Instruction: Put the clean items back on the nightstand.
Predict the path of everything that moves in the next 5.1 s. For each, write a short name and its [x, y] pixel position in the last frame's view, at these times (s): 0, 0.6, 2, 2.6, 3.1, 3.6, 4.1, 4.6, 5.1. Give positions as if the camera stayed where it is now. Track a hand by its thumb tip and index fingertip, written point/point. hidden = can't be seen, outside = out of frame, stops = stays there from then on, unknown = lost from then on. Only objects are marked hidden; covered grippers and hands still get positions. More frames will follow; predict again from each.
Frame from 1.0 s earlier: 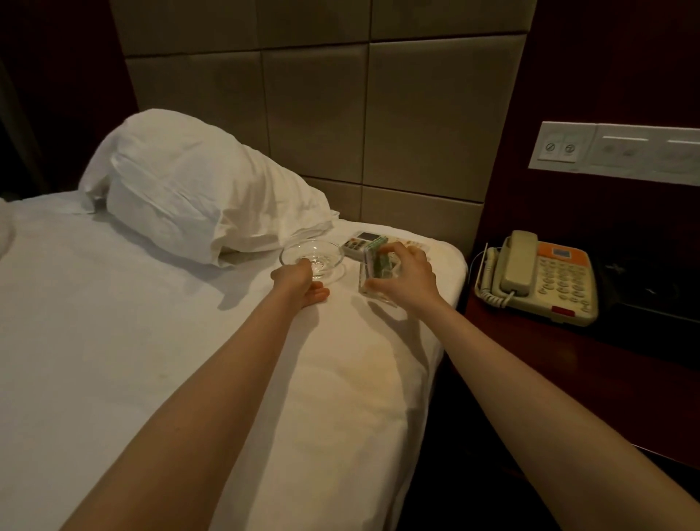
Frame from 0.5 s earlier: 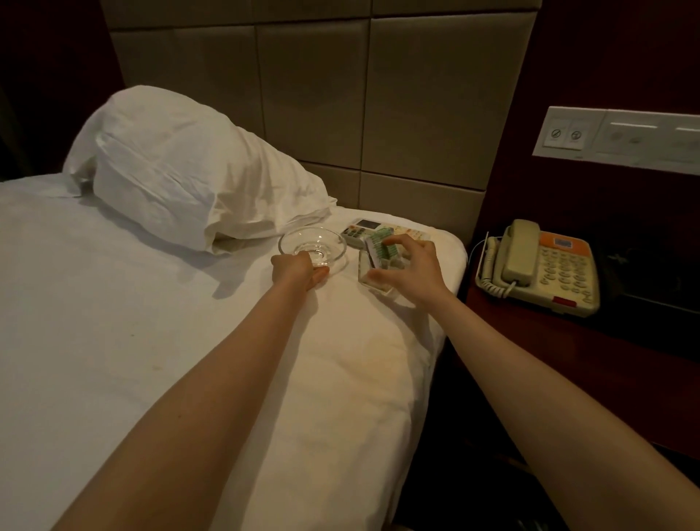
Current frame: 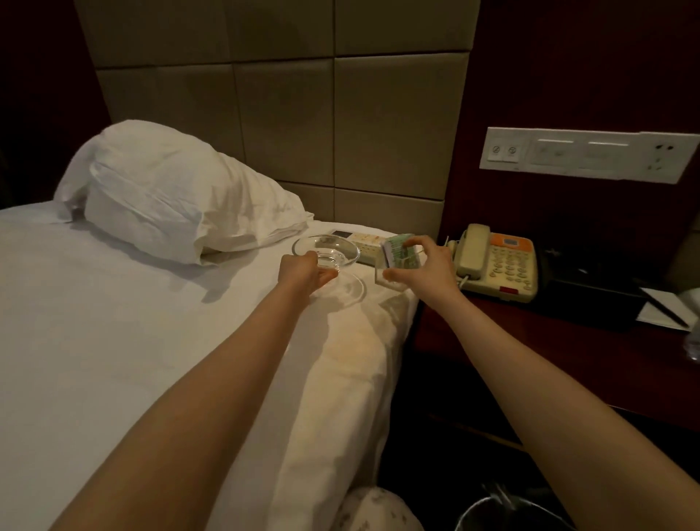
clear glass ashtray: [326, 253] [448, 271] [599, 341] [599, 343] [616, 349] stops
clear acrylic holder with green packets: [398, 261] [555, 292] outside outside outside stops
white air conditioner remote: [362, 239] [362, 239] [362, 239] [362, 239] [362, 239] [362, 239] [362, 239] [366, 242] [383, 254]
left hand: [315, 260]/[312, 260] [440, 288]/[433, 276] [603, 355]/[581, 343] [600, 343]/[585, 340] [450, 260]/[441, 264] [355, 257]/[352, 264] [364, 244]/[357, 259] [358, 246]/[358, 260] [362, 248]/[364, 262]
right hand: [382, 272]/[403, 244] [528, 296]/[563, 275] outside [697, 350]/outside [536, 278]/[569, 248] [404, 246]/[411, 235] [371, 240]/[377, 232] [380, 247]/[385, 248] [376, 264]/[398, 253]

